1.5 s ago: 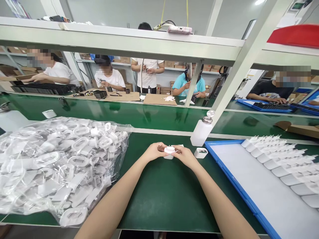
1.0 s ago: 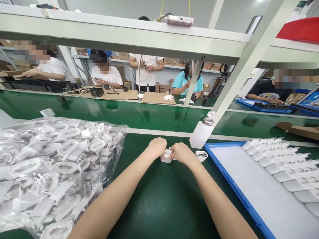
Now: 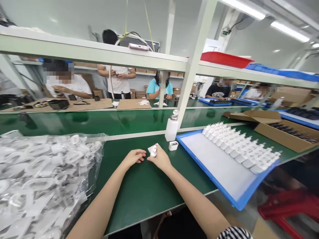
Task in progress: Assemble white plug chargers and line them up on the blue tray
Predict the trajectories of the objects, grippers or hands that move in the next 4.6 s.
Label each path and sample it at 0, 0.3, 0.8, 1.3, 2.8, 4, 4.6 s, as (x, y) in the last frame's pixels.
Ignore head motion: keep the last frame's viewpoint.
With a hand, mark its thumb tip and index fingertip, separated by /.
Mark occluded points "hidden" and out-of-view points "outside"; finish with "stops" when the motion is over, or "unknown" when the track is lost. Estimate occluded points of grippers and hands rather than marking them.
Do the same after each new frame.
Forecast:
white plug charger: (154, 151) (200, 129) (200, 132) stops
left hand: (142, 156)/(146, 153) (142, 154)/(145, 153) (143, 153)/(145, 153) (143, 152)/(145, 153) (143, 152)/(145, 153) (139, 152)/(143, 152) (135, 149)/(139, 149)
right hand: (150, 156)/(154, 145) (192, 130)/(199, 127) (196, 132)/(199, 135) (197, 133)/(200, 133) (199, 133)/(201, 135) (107, 158)/(105, 162) (77, 173)/(83, 166)

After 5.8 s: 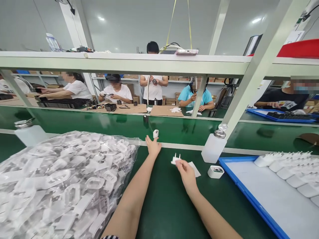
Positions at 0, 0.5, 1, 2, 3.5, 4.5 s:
white charger housing: (156, 134) (160, 137) (174, 172) (174, 174) (174, 170) (174, 170)
left hand: (160, 144)/(157, 139) (163, 140)/(164, 137) (174, 177)/(173, 163) (173, 172)/(173, 163) (170, 171)/(170, 166) (170, 172)/(170, 165)
right hand: (177, 159)/(173, 160) (176, 161)/(177, 155) (180, 165)/(177, 161) (175, 168)/(172, 160) (178, 170)/(178, 170) (177, 170)/(177, 168)

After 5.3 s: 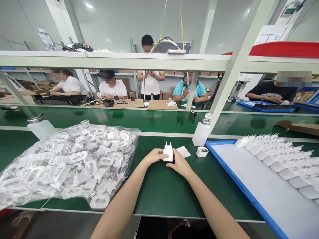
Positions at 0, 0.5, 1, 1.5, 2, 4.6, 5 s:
white two-pin plug cap: (168, 147) (174, 148) (246, 143) hidden hidden hidden hidden
white charger housing: (168, 155) (173, 156) (247, 147) (245, 147) stops
left hand: (168, 156)/(167, 156) (174, 155)/(173, 155) (176, 158)/(176, 159) (176, 160)/(176, 162) (174, 162)/(175, 160) unknown
right hand: (167, 164)/(169, 148) (169, 160)/(174, 147) (237, 148)/(247, 143) unknown

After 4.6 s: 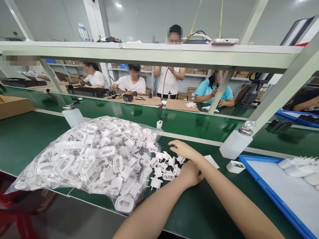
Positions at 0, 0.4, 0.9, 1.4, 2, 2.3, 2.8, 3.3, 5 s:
white two-pin plug cap: hidden (185, 155) (207, 155) (206, 153) (215, 151) (206, 157) (202, 158) (201, 158) (317, 179)
white charger housing: (159, 124) (159, 124) (159, 124) (186, 127) (216, 157) (215, 165) (215, 166) (216, 165) outside
right hand: (170, 149)/(166, 145) (185, 158)/(183, 152) (208, 152)/(206, 154) (207, 152)/(205, 153) (215, 151)/(214, 149) (209, 158)/(205, 154) (204, 161)/(201, 154) (206, 163)/(204, 161) (305, 178)/(309, 179)

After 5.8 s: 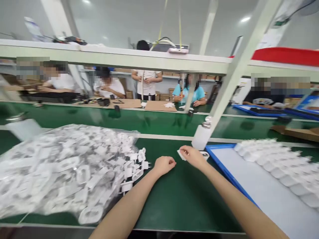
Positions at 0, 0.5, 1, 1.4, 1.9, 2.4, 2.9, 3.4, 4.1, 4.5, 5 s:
white two-pin plug cap: hidden (135, 157) (148, 154) (174, 152) (170, 155) (170, 156) (217, 127) (214, 125) (213, 124) (213, 124) (189, 140)
right hand: (182, 151)/(179, 150) (140, 166)/(134, 161) (149, 152)/(149, 154) (176, 147)/(174, 150) (171, 156)/(169, 153) (172, 157)/(169, 153) (213, 127)/(212, 125) (209, 123)/(209, 122) (209, 124)/(209, 124) (209, 124)/(209, 125) (192, 132)/(187, 136)

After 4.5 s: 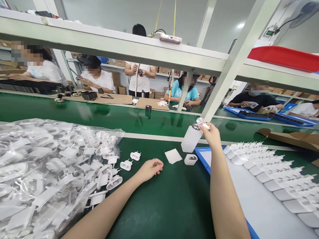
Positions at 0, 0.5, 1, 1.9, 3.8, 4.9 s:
white two-pin plug cap: (205, 126) (177, 143) (172, 153) (172, 153) hidden (156, 160)
left hand: (162, 165)/(163, 166) (160, 161)/(161, 161) (160, 165)/(162, 165) (158, 159)/(159, 159) unknown
right hand: (200, 126)/(200, 127) (181, 134)/(175, 138) (170, 152)/(169, 152) (174, 147)/(172, 147) unknown

